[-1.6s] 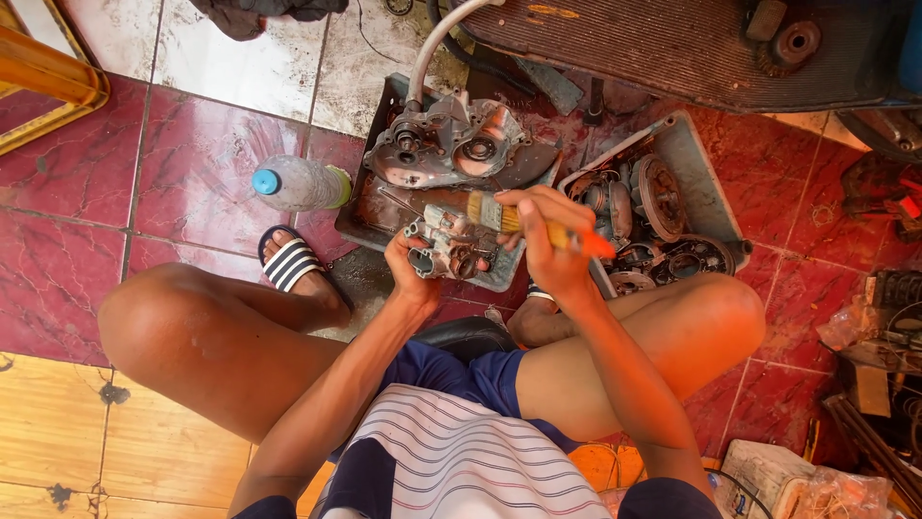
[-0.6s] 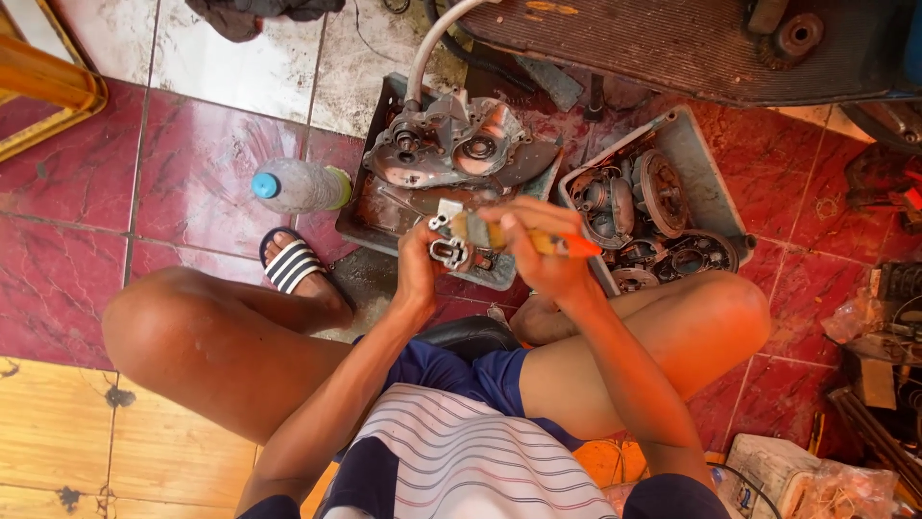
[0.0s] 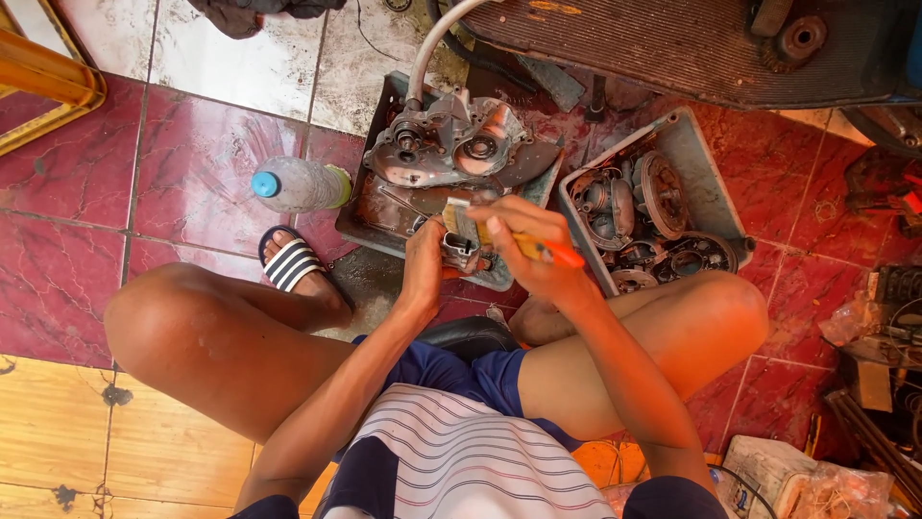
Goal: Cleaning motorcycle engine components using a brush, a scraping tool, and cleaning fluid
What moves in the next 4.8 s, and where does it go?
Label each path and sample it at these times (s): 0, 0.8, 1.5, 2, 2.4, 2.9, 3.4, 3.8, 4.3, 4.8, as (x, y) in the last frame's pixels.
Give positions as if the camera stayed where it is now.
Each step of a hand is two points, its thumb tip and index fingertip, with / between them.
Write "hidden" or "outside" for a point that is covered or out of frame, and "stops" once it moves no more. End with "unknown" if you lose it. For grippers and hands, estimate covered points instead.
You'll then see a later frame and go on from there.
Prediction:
small silver metal engine part: (460, 241) (461, 236) (455, 234) (448, 230) (441, 229) (430, 224) (422, 216) (423, 211) (426, 202) (446, 200)
yellow paintbrush with orange tip: (516, 239) (516, 230) (532, 221) (523, 221) (522, 221) (521, 229) (523, 229) (523, 228) (515, 239) (516, 225)
left hand: (444, 231)/(457, 230) (446, 232)/(459, 229) (442, 231)/(456, 228) (438, 230)/(449, 223) (431, 223)/(444, 226) (419, 219)/(443, 225) (409, 219)/(430, 223) (409, 212)/(426, 219) (413, 197)/(434, 208) (434, 196)/(439, 203)
right hand: (496, 216)/(469, 213) (503, 206)/(478, 195) (515, 195)/(492, 198) (509, 205)/(487, 202) (511, 204)/(487, 200) (508, 206)/(485, 204) (508, 213)/(484, 208) (507, 208)/(485, 202) (497, 215)/(474, 213) (496, 219)/(488, 178)

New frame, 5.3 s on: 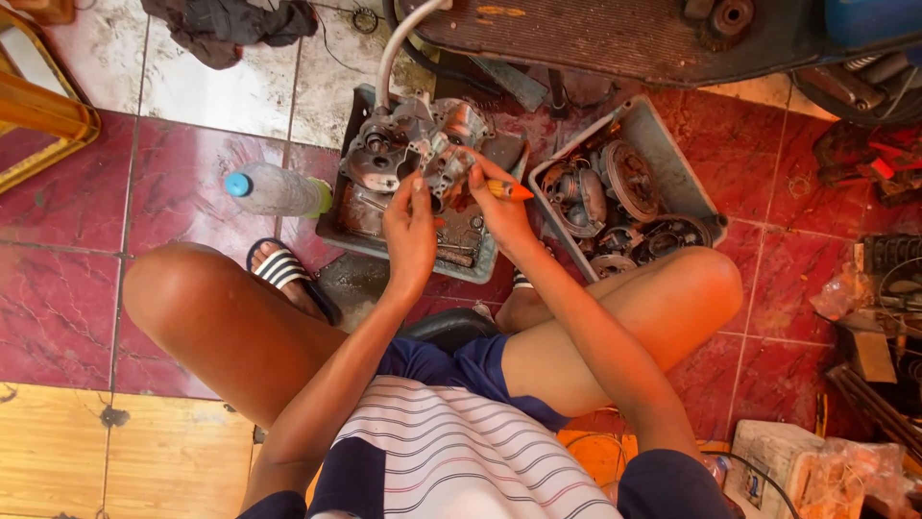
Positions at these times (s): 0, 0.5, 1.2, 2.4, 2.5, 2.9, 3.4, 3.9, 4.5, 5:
small silver metal engine part: (438, 164) (479, 168) (425, 166) (412, 190) (415, 191) (418, 196) (417, 200) (420, 199) (409, 196) (394, 190)
yellow paintbrush with orange tip: (490, 185) (525, 178) (495, 133) (450, 181) (447, 183) (444, 188) (444, 189) (438, 182) (427, 201) (428, 202)
left hand: (418, 186)/(421, 171) (444, 152)/(457, 137) (390, 149)/(422, 147) (399, 173)/(406, 184) (402, 174)/(411, 186) (412, 178)/(420, 189) (409, 175)/(424, 188) (411, 165)/(420, 183) (391, 159)/(408, 183) (362, 162)/(401, 178)
right hand: (471, 166)/(460, 150) (500, 159)/(477, 165) (487, 122)/(491, 99) (438, 159)/(422, 159) (426, 170)/(416, 173) (428, 168)/(412, 164) (426, 182)/(413, 180) (422, 170)/(408, 167) (408, 193)/(395, 182) (408, 194)/(394, 176)

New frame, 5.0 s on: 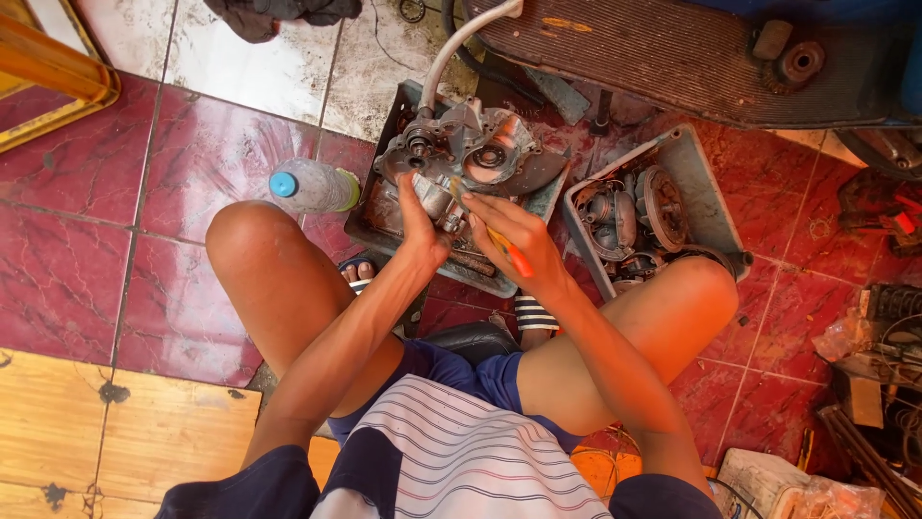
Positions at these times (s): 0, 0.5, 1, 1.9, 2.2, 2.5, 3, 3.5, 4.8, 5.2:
small silver metal engine part: (438, 200) (431, 194) (427, 202) (449, 198) (451, 203) (457, 211) stops
yellow paintbrush with orange tip: (491, 231) (489, 233) (493, 229) (525, 207) (508, 223) (517, 222) (517, 227) (513, 230) (519, 214) (524, 220)
left hand: (411, 169)/(444, 186) (396, 170)/(439, 173) (395, 179)/(429, 175) (430, 169)/(448, 178) (436, 186)/(449, 193) (443, 190)/(456, 194) (452, 190)/(462, 194) (446, 187)/(458, 192) stops
right hand: (471, 220)/(459, 200) (470, 220)/(457, 204) (471, 218)/(460, 208) (508, 193)/(493, 178) (492, 215)/(478, 205) (498, 211)/(484, 205) (492, 220)/(480, 214) (489, 228)/(474, 221) (506, 202)/(486, 197) (503, 213)/(485, 206)

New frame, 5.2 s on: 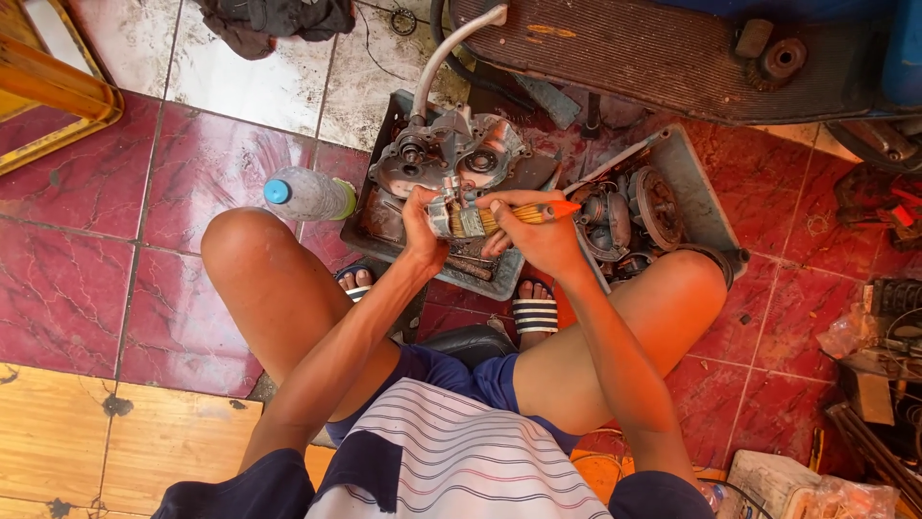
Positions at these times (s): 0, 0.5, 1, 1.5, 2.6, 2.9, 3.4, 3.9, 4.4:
yellow paintbrush with orange tip: (510, 216) (504, 217) (508, 219) (507, 216) (529, 194) (519, 206) (518, 201) (521, 200) (519, 209)
left hand: (433, 191)/(447, 195) (439, 196)/(451, 191) (435, 193)/(446, 192) (425, 188)/(445, 191) (447, 204)/(457, 184) (449, 205)/(461, 196) (440, 207)/(449, 196) (450, 209)/(463, 204) (447, 205)/(461, 210)
right hand: (489, 211)/(472, 204) (485, 217)/(466, 210) (488, 211)/(468, 196) (491, 212)/(470, 202) (520, 186)/(499, 179) (503, 203)/(480, 199) (508, 205)/(483, 202) (511, 199)/(489, 192) (498, 204)/(476, 198)

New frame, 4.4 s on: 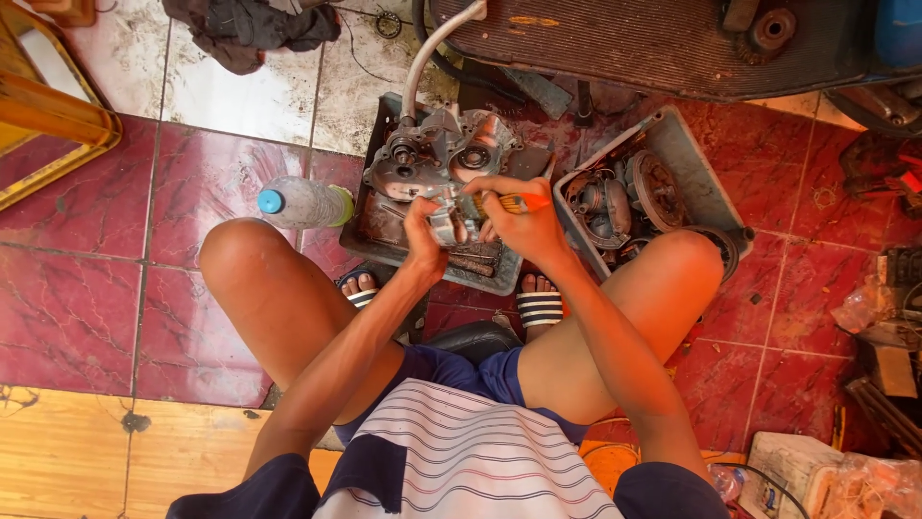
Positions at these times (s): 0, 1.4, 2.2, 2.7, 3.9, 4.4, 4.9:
yellow paintbrush with orange tip: (504, 203) (534, 181) (541, 180) (508, 204) (533, 170) (535, 167) (543, 170)
left hand: (436, 205)/(451, 209) (437, 207)/(466, 200) (416, 203)/(425, 207) (433, 210)/(467, 174) (415, 194)/(443, 181) (431, 169)/(443, 176) (439, 167)/(463, 172)
right hand: (484, 200)/(461, 195) (521, 175)/(495, 171) (529, 168)/(508, 165) (481, 199)/(460, 200) (523, 161)/(504, 154) (522, 156)/(500, 150) (528, 158)/(508, 152)

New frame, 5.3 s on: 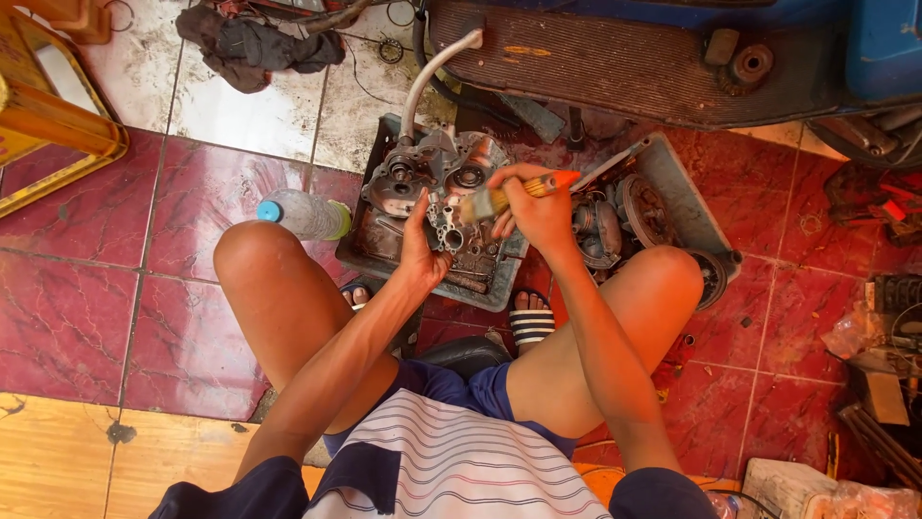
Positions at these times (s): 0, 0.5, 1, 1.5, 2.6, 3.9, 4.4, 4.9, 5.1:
small silver metal engine part: (448, 221) (444, 222) (438, 223) (437, 219) (437, 218) (464, 188) (479, 210) (454, 197) (448, 202)
yellow paintbrush with orange tip: (519, 193) (508, 196) (501, 207) (485, 215) (505, 207) (541, 192) (552, 181) (536, 201) (518, 214)
left hand: (425, 192)/(444, 195) (422, 190)/(439, 192) (415, 190)/(435, 200) (418, 186)/(430, 190) (402, 183)/(429, 200) (443, 170)/(456, 179) (468, 178)/(469, 182) (433, 179)/(439, 181) (428, 184)/(427, 182)
right hand: (509, 185)/(486, 184) (495, 188)/(474, 182) (486, 203)/(465, 206) (478, 208)/(458, 211) (488, 200)/(466, 202) (535, 185)/(512, 188) (542, 171)/(519, 169) (522, 191)/(502, 192) (508, 202)/(488, 204)

